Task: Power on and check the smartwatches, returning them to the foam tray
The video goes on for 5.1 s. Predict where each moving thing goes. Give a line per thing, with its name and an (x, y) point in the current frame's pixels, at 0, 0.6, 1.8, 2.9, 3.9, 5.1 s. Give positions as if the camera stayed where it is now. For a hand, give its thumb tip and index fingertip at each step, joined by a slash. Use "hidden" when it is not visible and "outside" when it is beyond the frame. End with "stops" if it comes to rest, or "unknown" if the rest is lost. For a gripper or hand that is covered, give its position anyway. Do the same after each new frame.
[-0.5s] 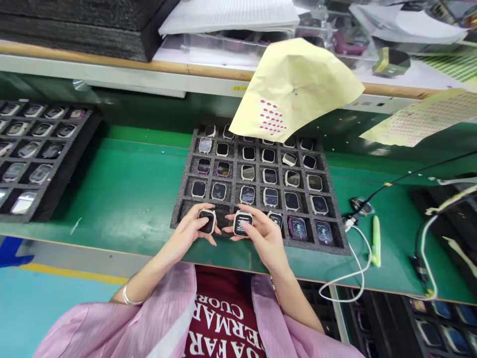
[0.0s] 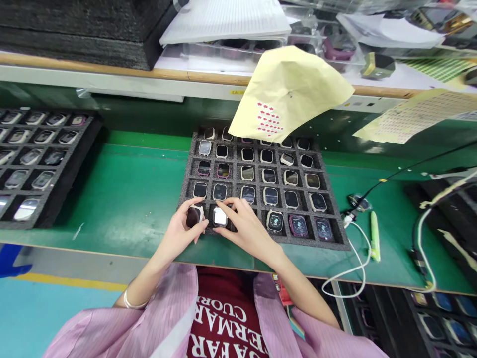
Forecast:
silver smartwatch: (195, 216) (207, 223) (210, 225) (208, 221) (213, 222) (212, 223)
left hand: (209, 218)/(204, 198) (217, 225)/(219, 209) (222, 228)/(223, 210) (219, 222)/(219, 208) (214, 209)/(220, 212) (219, 220)/(221, 208)
right hand: (220, 225)/(216, 204) (240, 218)/(241, 215) (245, 225)/(236, 209) (245, 225)/(239, 207) (252, 220)/(246, 199) (240, 226)/(242, 202)

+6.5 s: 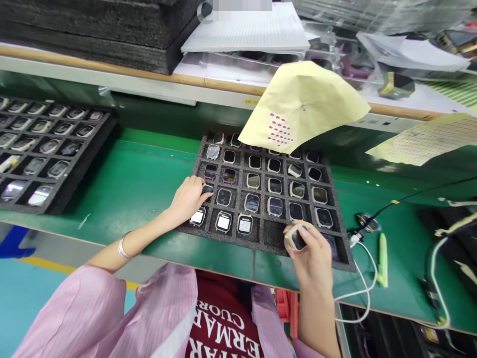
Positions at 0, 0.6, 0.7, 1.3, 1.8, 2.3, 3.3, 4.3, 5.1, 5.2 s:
silver smartwatch: (297, 239) (263, 221) (260, 224) (257, 230) (255, 232) (256, 232) (255, 229) (256, 234) (272, 229) (275, 232)
silver smartwatch: (206, 191) (209, 207) (209, 210) (216, 224) (216, 223) (216, 222) (213, 221) (222, 228) (219, 224) (218, 223)
left hand: (210, 192)/(207, 189) (219, 206)/(222, 195) (222, 212)/(223, 197) (225, 228)/(227, 205) (224, 227)/(228, 208) (226, 227)/(228, 206) (226, 228)/(224, 205) (223, 231)/(230, 212) (224, 227)/(227, 209) (224, 231)/(225, 206)
right hand: (298, 226)/(293, 224) (265, 224)/(270, 198) (263, 229)/(265, 200) (263, 235)/(255, 211) (259, 237)/(254, 215) (259, 237)/(252, 213) (261, 233)/(251, 211) (255, 232)/(254, 209) (281, 231)/(278, 217) (290, 231)/(286, 224)

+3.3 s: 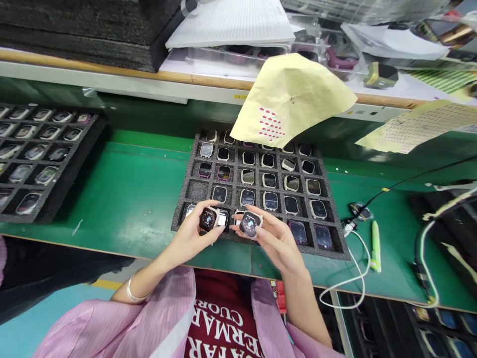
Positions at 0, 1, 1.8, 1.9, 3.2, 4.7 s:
silver smartwatch: (250, 224) (254, 229) (267, 223) (278, 230) stops
silver smartwatch: (208, 219) (217, 225) (214, 222) (213, 220) (210, 225) (210, 224)
purple smartwatch: (297, 232) (297, 232) (294, 231) (294, 231) (260, 228) (253, 229)
right hand: (256, 228)/(246, 206) (251, 227)/(250, 204) (276, 224)/(274, 211) (285, 224)/(282, 217) (267, 226)/(255, 206) (260, 229)/(251, 210)

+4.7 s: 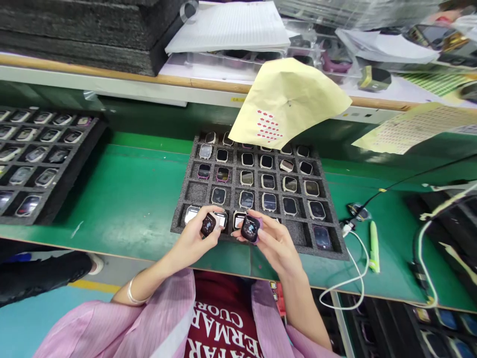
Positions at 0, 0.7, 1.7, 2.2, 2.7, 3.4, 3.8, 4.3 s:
silver smartwatch: (209, 225) (209, 220) (217, 226) (217, 227) (212, 220) (185, 201) (175, 208) (211, 226)
purple smartwatch: (250, 229) (252, 229) (254, 231) (282, 237) (301, 234) (303, 242) stops
purple smartwatch: (321, 237) (321, 237) (321, 237) (321, 237) (325, 240) (330, 244) (333, 254) (272, 233)
left hand: (220, 225)/(222, 210) (221, 226)/(220, 202) (219, 230)/(226, 209) (222, 226)/(226, 211) (222, 233)/(220, 201) (197, 206)/(191, 190) (187, 213)/(188, 200) (224, 230)/(222, 207)
right hand: (258, 229)/(249, 210) (258, 229)/(248, 210) (253, 228)/(250, 208) (277, 246)/(278, 218) (304, 244)/(304, 219) (318, 244)/(322, 238) (332, 248)/(329, 245) (277, 233)/(265, 212)

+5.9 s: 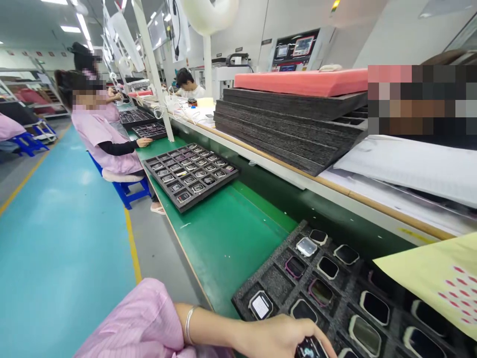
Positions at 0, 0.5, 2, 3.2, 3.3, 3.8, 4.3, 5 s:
silver smartwatch: (308, 349) (297, 328) outside (305, 318) (304, 315) (284, 293) (286, 299) (286, 299)
silver smartwatch: (305, 313) (305, 313) (305, 313) (305, 313) (305, 313) (305, 313) (312, 334) outside

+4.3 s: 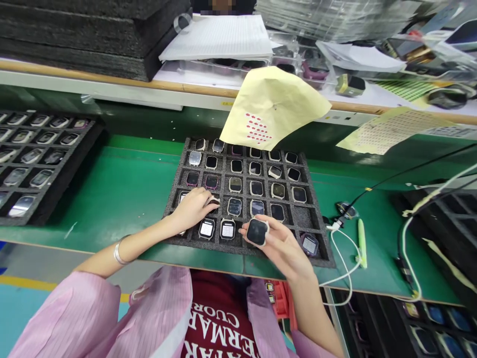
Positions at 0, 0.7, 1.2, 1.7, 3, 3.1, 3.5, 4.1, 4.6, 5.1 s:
silver smartwatch: (257, 232) (245, 229) (243, 226) (243, 229) (241, 225) (242, 222) (245, 226) (245, 227) (307, 221) hidden
silver smartwatch: (212, 202) (215, 221) (213, 221) (211, 223) (212, 223) (214, 218) (216, 219) (217, 220) (217, 220) (213, 210)
left hand: (216, 202)/(211, 204) (225, 225)/(226, 206) (222, 227)/(226, 207) (218, 230)/(226, 212) (222, 230)/(218, 201) (223, 226)/(218, 202) (216, 221)/(222, 203) (220, 223)/(224, 205) (223, 221)/(226, 208) (221, 222)/(219, 195)
right hand: (265, 231)/(255, 214) (250, 233)/(243, 213) (247, 230)/(243, 212) (246, 233)/(242, 213) (248, 228)/(240, 209) (249, 223)/(241, 205) (246, 229)/(243, 206) (247, 227)/(244, 206) (296, 226)/(299, 208) (285, 216)/(279, 211)

